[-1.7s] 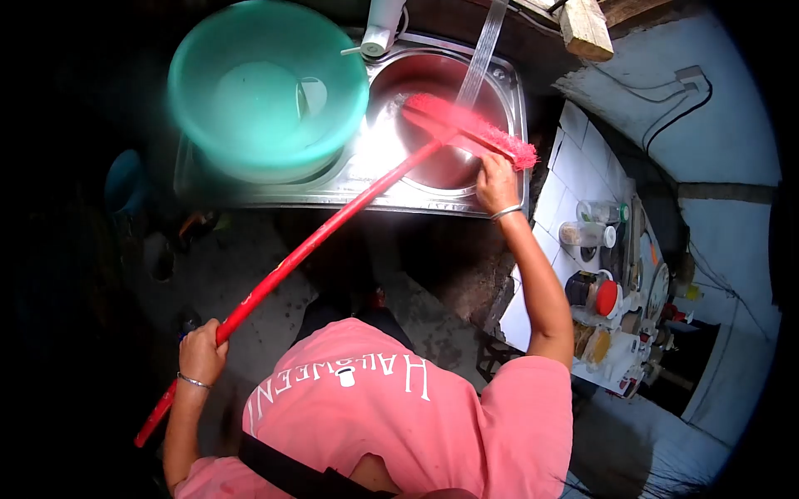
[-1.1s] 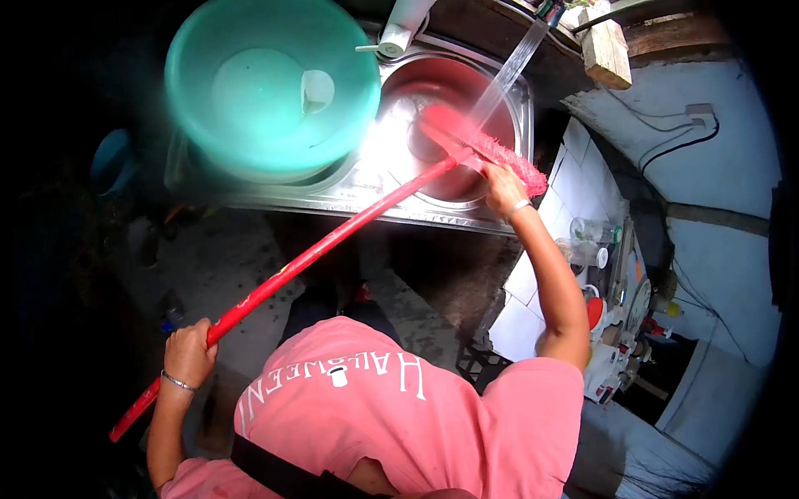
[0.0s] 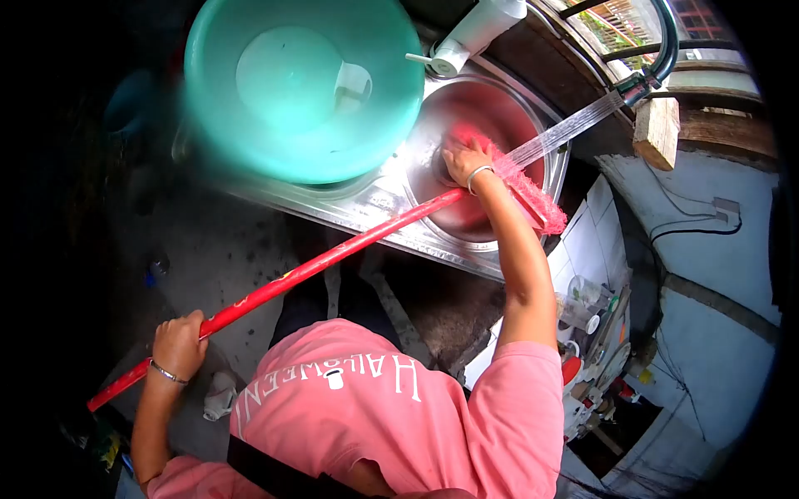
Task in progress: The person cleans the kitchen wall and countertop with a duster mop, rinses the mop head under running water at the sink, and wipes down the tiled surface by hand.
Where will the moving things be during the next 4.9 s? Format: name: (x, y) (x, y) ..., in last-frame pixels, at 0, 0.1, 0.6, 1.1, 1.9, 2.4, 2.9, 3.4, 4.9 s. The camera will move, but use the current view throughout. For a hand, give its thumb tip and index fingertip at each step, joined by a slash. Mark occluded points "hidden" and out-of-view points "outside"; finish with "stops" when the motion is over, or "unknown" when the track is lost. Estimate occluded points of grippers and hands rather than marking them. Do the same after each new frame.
red long-handled duster mop: (356, 243) (359, 245) (361, 243) (365, 240) (382, 242) (375, 231) (377, 229) (380, 234) (388, 250)
left hand: (201, 337)/(196, 329) (201, 337)/(196, 328) (201, 335)/(196, 327) (202, 335)/(198, 325) (201, 327)/(198, 318) (203, 323)/(200, 317) (203, 323)/(201, 317) (205, 321)/(203, 315) (198, 351)/(187, 342)
right hand: (448, 158)/(451, 152) (458, 169)/(460, 164) (447, 153)/(449, 147) (446, 155)/(448, 147) (536, 264)/(535, 239) (513, 226)/(517, 201) (487, 207)/(497, 181) (550, 230)/(561, 215) (419, 214)/(420, 214)

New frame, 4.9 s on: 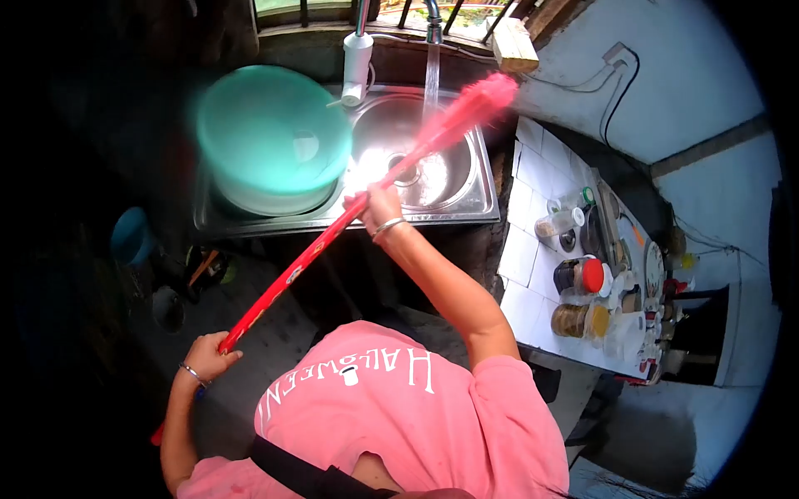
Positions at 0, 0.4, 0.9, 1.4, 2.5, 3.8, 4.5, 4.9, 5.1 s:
red long-handled duster mop: (356, 208) (329, 226) (355, 235) (414, 204) (557, 184) (660, 265) (716, 235) (708, 242) (711, 241)
left hand: (238, 358)/(228, 353) (243, 363)/(232, 365) (256, 361)/(248, 356) (332, 114)/(327, 111) (393, 322)/(398, 280) (672, 316)/(669, 298) (757, 258)/(752, 256) (735, 267)/(736, 265) (740, 258)/(741, 254)
right hand: (368, 181)/(371, 185) (335, 200)/(344, 202) (361, 205)/(361, 215) (400, 200)/(398, 209) (599, 154)/(590, 162) (659, 235)/(660, 230) (690, 215)/(689, 212) (686, 226)/(686, 224) (691, 226)/(689, 226)

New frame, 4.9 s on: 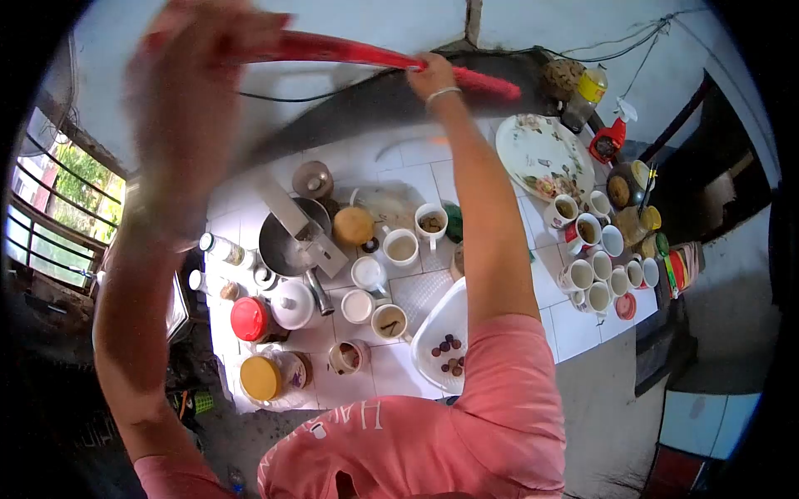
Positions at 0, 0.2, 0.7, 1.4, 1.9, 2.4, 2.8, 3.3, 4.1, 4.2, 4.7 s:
red long-handled duster mop: (350, 51) (349, 40) (415, 55) (478, 68) (361, 89) (326, 129) (337, 135) (324, 147) (274, 181) (250, 198) (312, 185)
left hand: (201, 26)/(218, 10) outside (329, 10)/(337, 29) (468, 75)/(471, 84) (177, 136)/(194, 132) (202, 190)/(214, 193) (228, 206)/(236, 194) (237, 222)/(250, 217) (165, 305)/(176, 300) (130, 366)/(140, 349) (191, 265)/(198, 275)
right hand: (402, 69)/(408, 63) (402, 60)/(405, 61) (446, 60)/(451, 60) (468, 62)/(472, 63) (381, 85)/(393, 86) (375, 101)/(383, 102) (389, 96)/(404, 92) (347, 131)/(350, 126) (320, 159)/(322, 151) (291, 184)/(291, 173) (374, 143)/(380, 138)

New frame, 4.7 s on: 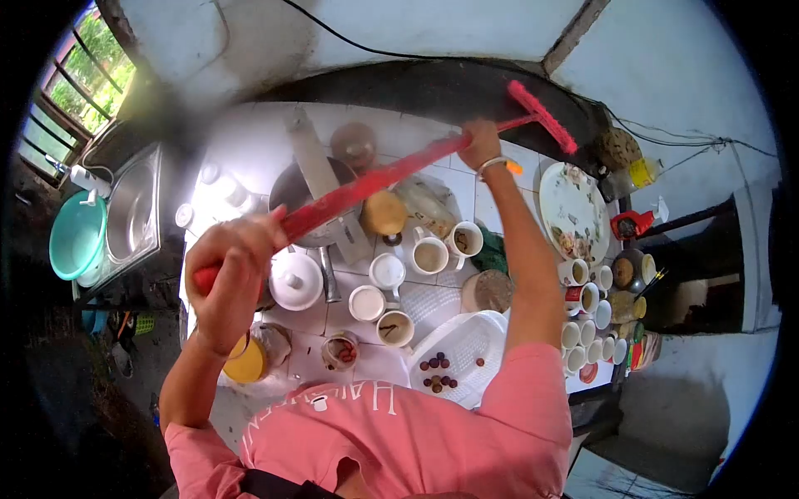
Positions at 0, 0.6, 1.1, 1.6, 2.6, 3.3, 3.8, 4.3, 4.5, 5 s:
red long-handled duster mop: (393, 173) (220, 189) (200, 207) (259, 213) (195, 166) (427, 164) (390, 141) (263, 204) (324, 212) (154, 233)
right hand: (447, 140)/(455, 138) (262, 159)/(272, 154) (250, 171)/(260, 164) (346, 154)/(361, 145) (237, 115)/(257, 107) (495, 128)/(503, 119) (434, 108)/(444, 105) (293, 158)/(318, 159) (385, 158)/(405, 154) (185, 191)/(206, 188)

